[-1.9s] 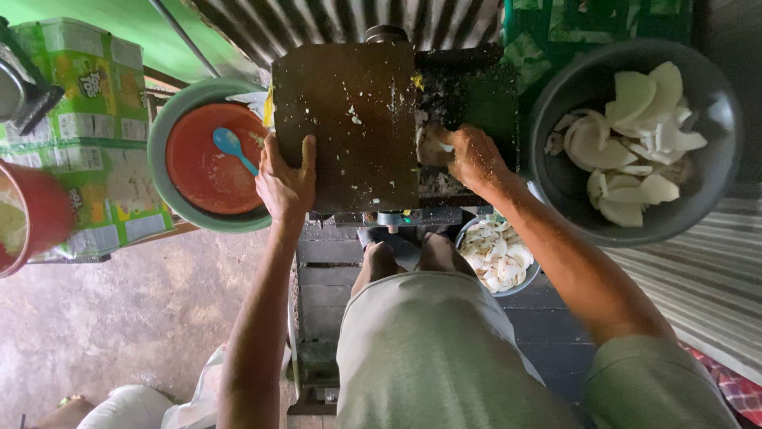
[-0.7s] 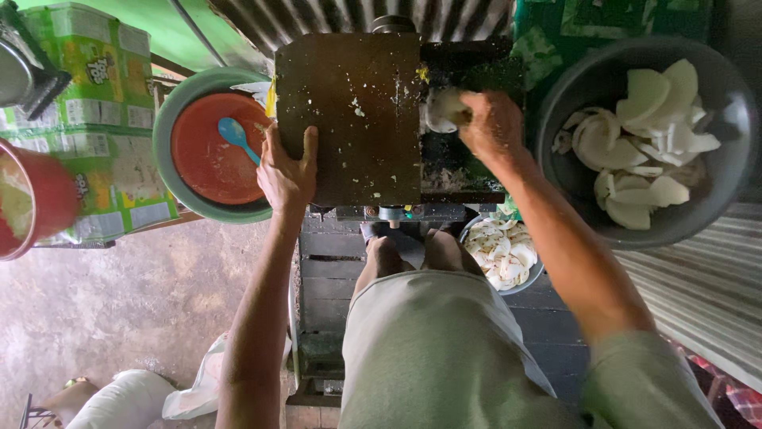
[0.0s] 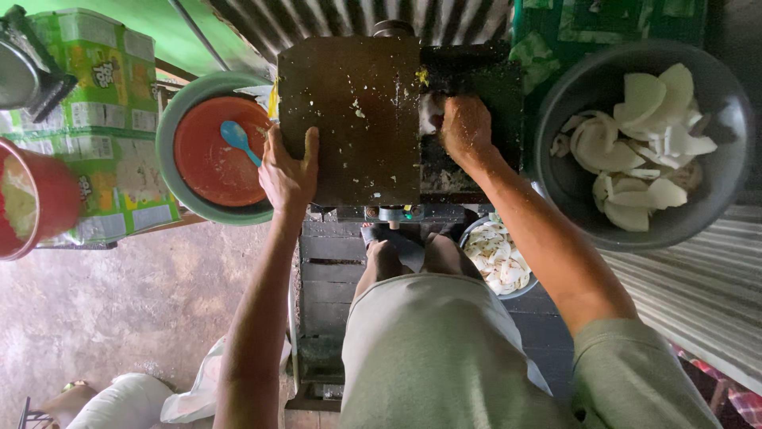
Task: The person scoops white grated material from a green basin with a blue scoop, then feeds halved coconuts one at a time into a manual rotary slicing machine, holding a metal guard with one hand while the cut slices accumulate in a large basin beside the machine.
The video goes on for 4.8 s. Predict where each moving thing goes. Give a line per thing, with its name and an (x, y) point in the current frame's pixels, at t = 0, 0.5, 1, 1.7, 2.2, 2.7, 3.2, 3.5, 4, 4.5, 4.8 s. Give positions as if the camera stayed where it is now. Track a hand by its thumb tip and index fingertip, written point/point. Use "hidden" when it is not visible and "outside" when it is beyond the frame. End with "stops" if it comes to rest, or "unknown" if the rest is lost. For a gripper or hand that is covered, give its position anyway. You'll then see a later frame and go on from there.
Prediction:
small white coconut piece: (431, 113) (460, 151) (430, 167) (432, 131) (427, 131) (426, 132) (424, 132) (424, 133) (423, 134) (416, 131) hidden
left hand: (314, 129)/(279, 121) (314, 130)/(282, 121) (314, 131)/(283, 123) (313, 130)/(281, 120) (313, 130)/(280, 121) (312, 131)/(281, 121) (313, 132)/(279, 121) (310, 132)/(280, 120) (308, 131)/(281, 125) (304, 131)/(278, 124) (300, 136)/(278, 129)
right hand: (448, 111)/(447, 111) (473, 150)/(465, 135) (440, 171)/(433, 154) (444, 128)/(439, 118) (433, 127)/(438, 125) (445, 137)/(436, 127) (439, 130)/(432, 125) (435, 126)/(432, 125) (435, 135)/(430, 134) (427, 117)/(424, 124) (464, 109)/(458, 108)

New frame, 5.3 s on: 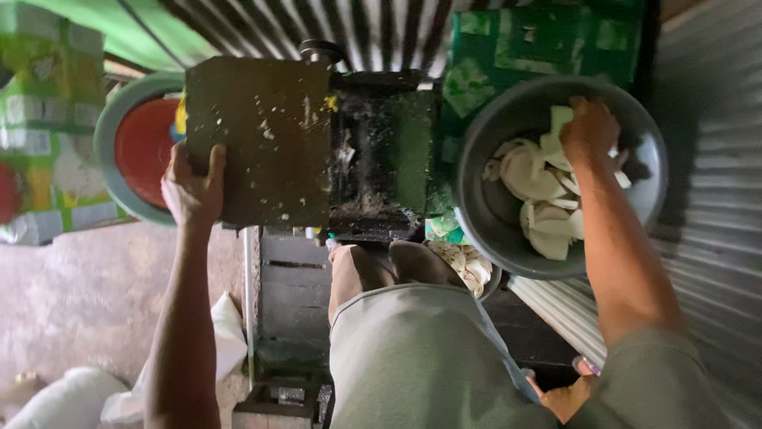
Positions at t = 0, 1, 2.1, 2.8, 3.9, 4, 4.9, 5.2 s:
white coconut wedge: (561, 123) (397, 144) (377, 150) stops
left hand: (220, 147)/(197, 141) (233, 143)/(203, 133) (243, 143)/(208, 135) (240, 148)/(208, 139) stops
right hand: (565, 117)/(569, 95) (415, 157)/(420, 136) (391, 160)/(387, 133) (380, 153)/(387, 130) (387, 158)/(386, 140) (390, 154)/(386, 122) (398, 153)/(387, 140) (399, 149)/(397, 144)

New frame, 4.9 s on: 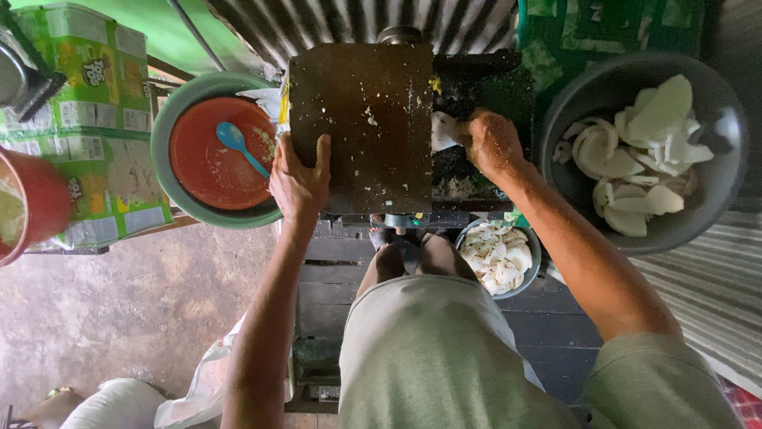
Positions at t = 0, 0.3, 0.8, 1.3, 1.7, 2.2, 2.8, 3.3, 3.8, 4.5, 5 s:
long white coconut piece: (663, 110) (663, 110) (663, 110) (663, 110) (663, 110) (663, 110) (663, 110) (663, 110) (663, 110) (666, 103) (640, 115)
left hand: (326, 136)/(292, 130) (325, 137)/(292, 130) (326, 136)/(292, 132) (325, 136)/(292, 133) (323, 136)/(286, 130) (323, 136)/(290, 130) (322, 135)/(287, 128) (321, 135)/(289, 129) (319, 135)/(292, 130) (311, 139)/(284, 133) (309, 137)/(283, 133)
right hand: (468, 138)/(456, 126) (470, 134)/(467, 129) (463, 122)/(465, 126) (459, 140)/(446, 130) (471, 138)/(456, 127) (456, 135)/(448, 129) (451, 129)/(441, 124) (449, 124)/(442, 122) (439, 127)/(433, 127) (671, 82)/(676, 73) (658, 88)/(655, 97)

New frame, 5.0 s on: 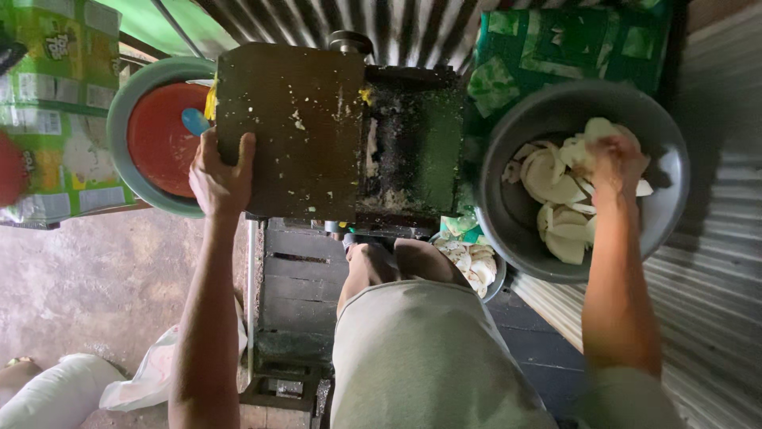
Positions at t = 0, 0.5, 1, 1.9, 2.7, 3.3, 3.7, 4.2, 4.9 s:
long white coconut piece: (592, 145) (460, 134) (410, 130) (410, 124) (408, 126) (405, 130) (413, 141) (398, 168) (395, 164)
left hand: (250, 136)/(225, 130) (258, 133)/(231, 127) (263, 131)/(233, 125) stops
right hand: (609, 121)/(609, 128) (486, 152)/(487, 113) (425, 140)/(425, 107) (426, 134)/(423, 114) (423, 135)/(431, 131) (409, 138)/(426, 130) (424, 150)/(427, 117) (402, 182)/(404, 151) (394, 165)/(396, 145)

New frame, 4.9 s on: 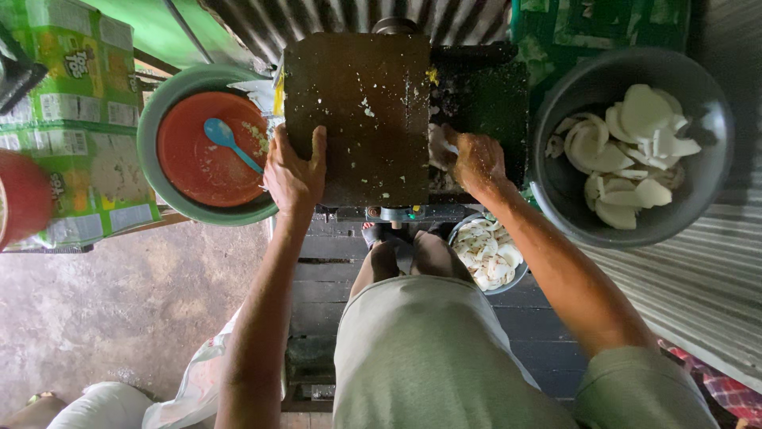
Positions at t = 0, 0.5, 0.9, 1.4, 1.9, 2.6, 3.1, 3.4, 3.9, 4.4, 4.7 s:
long white coconut piece: (442, 147) (440, 141) (464, 113) (440, 110) (440, 136) (441, 135) (438, 134) (437, 133) (437, 130) stops
right hand: (441, 148)/(441, 128) (433, 151)/(436, 131) (475, 116)/(476, 94) (452, 111)/(458, 108) (436, 141)/(447, 129) (455, 146)/(452, 121) (463, 138)/(454, 131) (461, 137)/(454, 132) (456, 126)/(454, 124) (450, 132)/(444, 124) (450, 133)/(441, 124)

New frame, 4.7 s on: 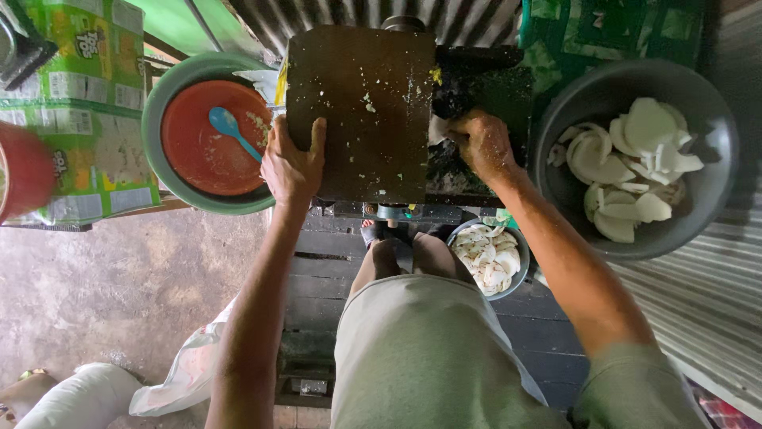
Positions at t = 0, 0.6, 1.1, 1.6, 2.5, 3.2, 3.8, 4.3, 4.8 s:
long white coconut piece: (439, 129) (437, 131) (435, 130) (432, 130) (429, 140) (429, 139) hidden hidden hidden
rounded white coconut piece: (649, 123) (649, 123) (649, 123) (649, 123) (649, 123) (649, 123) (649, 123) (649, 123) (630, 120)
left hand: (322, 119)/(287, 117) (322, 122)/(289, 118) (320, 123)/(289, 118) (319, 123)/(286, 116) (318, 123)/(287, 116) (317, 125)/(287, 116) (314, 122)/(286, 117) (302, 129)/(278, 129) (294, 127)/(270, 135)
right hand: (454, 136)/(446, 127) (457, 138)/(445, 129) (455, 135)/(444, 128) (448, 129)/(442, 124) (444, 149)/(437, 144) (445, 140)/(437, 135) (438, 130)/(439, 136) (426, 139)/(426, 128) (622, 105)/(633, 93)

